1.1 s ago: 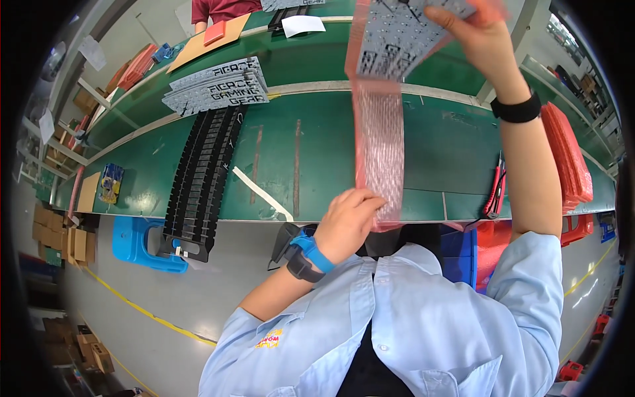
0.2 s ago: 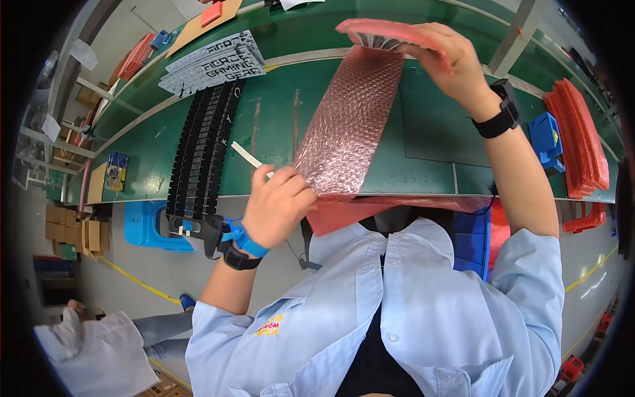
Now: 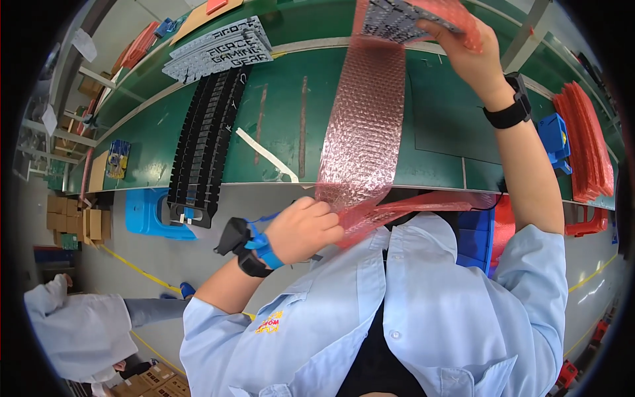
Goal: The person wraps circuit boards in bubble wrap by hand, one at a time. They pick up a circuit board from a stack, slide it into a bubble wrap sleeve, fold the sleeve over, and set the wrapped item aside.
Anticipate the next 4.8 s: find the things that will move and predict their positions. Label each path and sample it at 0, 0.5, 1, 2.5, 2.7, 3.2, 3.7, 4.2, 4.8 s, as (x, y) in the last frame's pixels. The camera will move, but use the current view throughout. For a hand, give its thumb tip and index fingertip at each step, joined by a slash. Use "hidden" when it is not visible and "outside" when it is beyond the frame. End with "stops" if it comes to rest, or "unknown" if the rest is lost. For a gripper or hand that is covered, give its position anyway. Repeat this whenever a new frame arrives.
pink bubble wrap strip: (365, 124) (363, 131) (358, 117) (353, 123) (366, 112) (343, 120) (374, 160) (384, 158) (373, 158)
white printed circuit board: (218, 60) (218, 60) (218, 60) (212, 61) (208, 22) (370, 83) (362, 90) (362, 86) (369, 61)
left hand: (322, 240)/(331, 233) (349, 240)/(357, 234) (347, 217)/(356, 212) (364, 181)/(356, 177) stops
right hand: (424, 38)/(417, 19) (390, 128)/(366, 119) (377, 154)/(363, 133) (248, 43)/(253, 34) (274, 5)/(279, 5) (406, 116)/(408, 105) (386, 126)/(407, 100) (371, 35)/(381, 25) outside

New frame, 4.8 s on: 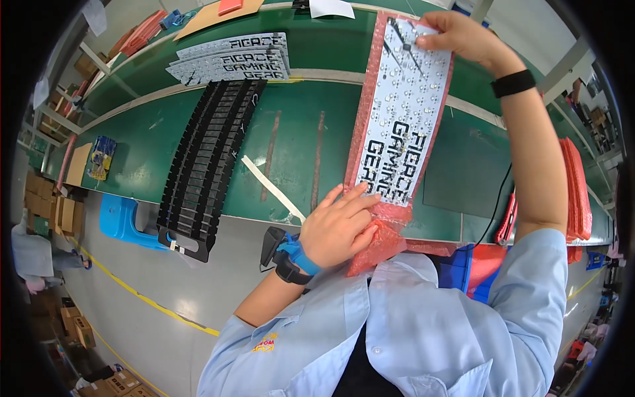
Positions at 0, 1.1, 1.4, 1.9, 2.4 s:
pink bubble wrap strip: (385, 208) (447, 150) (484, 180) (482, 156) (454, 180)
white printed circuit board: (402, 114) (490, 133) (517, 143) (514, 147) (550, 185)
left hand: (371, 229)/(361, 224) (401, 257)/(417, 246) (430, 239)/(446, 217) (446, 228)/(456, 211) (370, 243)/(376, 236)

